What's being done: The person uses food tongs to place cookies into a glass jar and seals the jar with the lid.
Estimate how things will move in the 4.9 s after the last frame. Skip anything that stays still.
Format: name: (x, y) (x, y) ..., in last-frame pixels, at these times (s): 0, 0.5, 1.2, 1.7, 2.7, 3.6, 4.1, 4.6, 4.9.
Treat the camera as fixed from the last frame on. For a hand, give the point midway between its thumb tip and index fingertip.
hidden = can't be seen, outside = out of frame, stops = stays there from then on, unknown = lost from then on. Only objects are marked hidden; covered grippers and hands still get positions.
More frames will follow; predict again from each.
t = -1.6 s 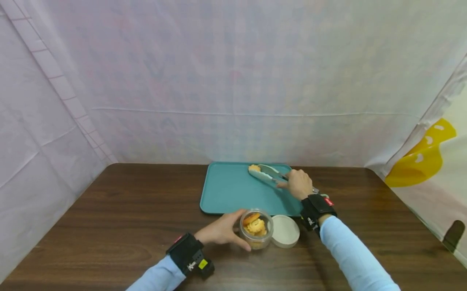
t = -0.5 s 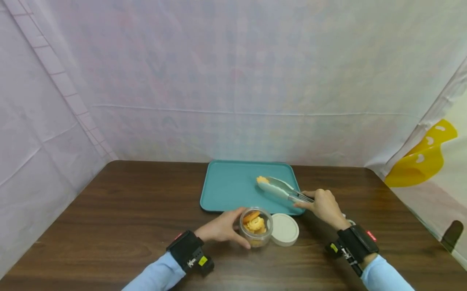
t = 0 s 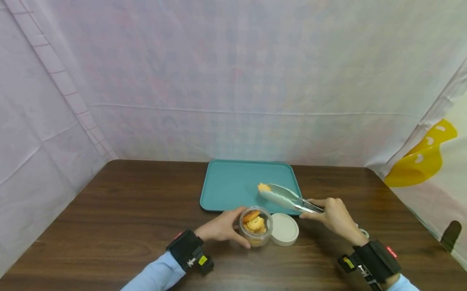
metal tongs with mint-green tips: (304, 206) (311, 212) (312, 228) (312, 230) (310, 230) (308, 230) (311, 227) (330, 209) (345, 197)
flower-shaped pale cookie: (263, 188) (265, 193) (262, 214) (260, 217) (259, 221) stops
right hand: (302, 207) (309, 215) (311, 230) (311, 232) (309, 231) (307, 232) (310, 230) (326, 211) (341, 200)

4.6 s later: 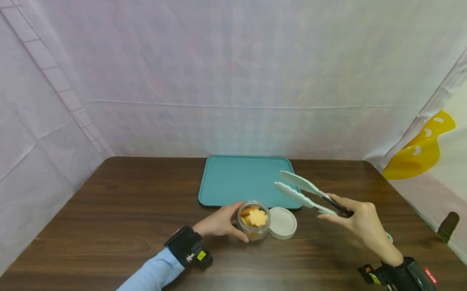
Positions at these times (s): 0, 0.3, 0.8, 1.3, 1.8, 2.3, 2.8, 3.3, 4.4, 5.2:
metal tongs with mint-green tips: (327, 204) (343, 192) (348, 199) (351, 202) (353, 208) (354, 209) stops
round white jar lid: (282, 222) (282, 222) (282, 222) (282, 222) (282, 222) (282, 222) (282, 222) (278, 222) (263, 211) (253, 215)
right hand: (323, 205) (339, 194) (344, 207) (345, 208) (344, 210) (343, 212) (291, 206) (270, 221) (257, 208) (246, 216)

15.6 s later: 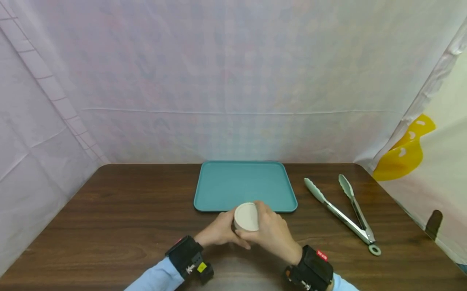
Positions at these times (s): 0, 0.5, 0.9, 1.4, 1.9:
clear glass cookie jar: (248, 226) (248, 226) (248, 226) (246, 226) (213, 205)
round white jar lid: (249, 217) (249, 217) (250, 217) (246, 218) (213, 196)
left hand: (248, 224) (249, 224) (248, 223) (245, 223) (211, 204)
right hand: (243, 216) (245, 216) (244, 217) (242, 218) (213, 200)

